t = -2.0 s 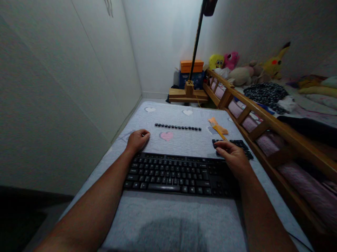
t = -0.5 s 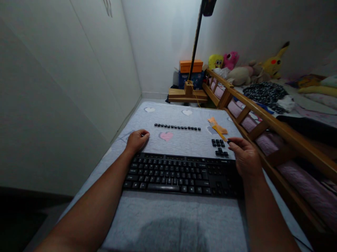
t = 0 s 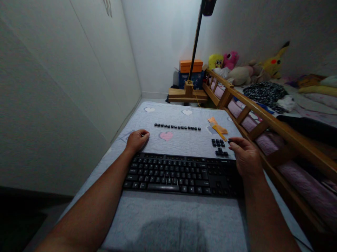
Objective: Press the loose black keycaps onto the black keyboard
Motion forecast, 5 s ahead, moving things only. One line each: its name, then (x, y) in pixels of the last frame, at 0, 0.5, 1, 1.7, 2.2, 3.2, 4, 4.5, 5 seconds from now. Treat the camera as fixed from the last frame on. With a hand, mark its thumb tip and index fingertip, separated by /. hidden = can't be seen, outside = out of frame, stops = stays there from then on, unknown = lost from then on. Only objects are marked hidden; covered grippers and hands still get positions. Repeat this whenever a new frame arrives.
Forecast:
black keycap: (229, 142) (208, 150) (200, 157) (200, 158) (200, 158) (206, 154) (217, 150) (201, 159) (199, 159)
right hand: (230, 143)/(230, 140) (209, 152)/(207, 149) (201, 158)/(199, 157) (201, 159)/(198, 160) (202, 159)/(199, 160) (207, 156)/(204, 153) (219, 151)/(216, 148) (204, 159)/(201, 159) (202, 160)/(199, 159)

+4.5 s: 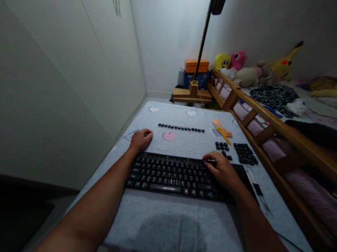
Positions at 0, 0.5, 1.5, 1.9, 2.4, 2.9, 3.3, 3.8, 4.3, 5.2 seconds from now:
wire keycap puller with black handle: (258, 189) (258, 189) (258, 189) (258, 189) (258, 189) (258, 189) (258, 189) (258, 189) (258, 191) (224, 156)
right hand: (206, 162)/(204, 162) (205, 163)/(201, 162) (206, 163)/(202, 163) (206, 162)/(204, 164) (206, 163)/(204, 163) (206, 162)/(203, 163) (205, 162)/(203, 163) (257, 173)/(257, 174) (252, 187)/(258, 194) (220, 157)/(218, 153)

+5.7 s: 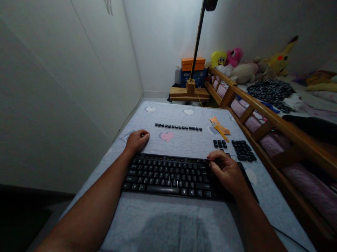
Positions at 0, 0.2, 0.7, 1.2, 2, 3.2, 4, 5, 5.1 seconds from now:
black keycap: (206, 161) (206, 161) (206, 161) (206, 161) (205, 162) (216, 160) (222, 162) hidden hidden
wire keycap puller with black handle: (218, 160) (217, 160) (216, 163) (215, 163) (215, 162) (230, 155) (232, 159) (268, 188) (263, 189)
right hand: (211, 163)/(211, 162) (212, 164)/(211, 164) (212, 165)/(210, 165) (210, 164)/(208, 162) (208, 162)/(206, 162) (221, 158)/(219, 158) (224, 162)/(222, 162) (264, 198)/(260, 184) (265, 200)/(259, 186)

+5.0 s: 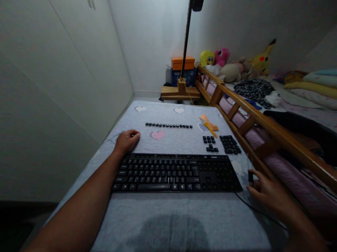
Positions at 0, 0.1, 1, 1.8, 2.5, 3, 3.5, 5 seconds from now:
right hand: (247, 185)/(245, 173) (248, 187)/(244, 175) (208, 158)/(203, 157) (210, 158)/(207, 158) (209, 155)/(207, 157) (208, 155)/(208, 158) (208, 155)/(208, 157) (208, 152)/(207, 152)

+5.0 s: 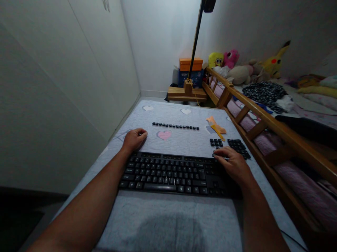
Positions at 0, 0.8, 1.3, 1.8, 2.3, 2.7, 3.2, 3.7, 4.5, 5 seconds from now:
right hand: (216, 156)/(214, 156) (212, 160)/(210, 160) (213, 159)/(210, 160) (213, 160)/(211, 160) (212, 159)/(211, 160) (211, 158)/(211, 161) (211, 158)/(211, 161) (210, 159)/(211, 161) (213, 138)/(211, 140) (201, 129)/(197, 127)

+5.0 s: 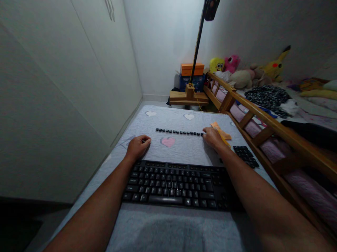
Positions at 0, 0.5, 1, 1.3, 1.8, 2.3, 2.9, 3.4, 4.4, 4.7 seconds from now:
black keycap: (202, 134) (202, 134) (218, 157) (218, 168) (215, 171) stops
right hand: (205, 135)/(201, 133) (205, 135)/(202, 134) (218, 157)/(216, 156) (219, 169)/(216, 168) (216, 170)/(213, 171) stops

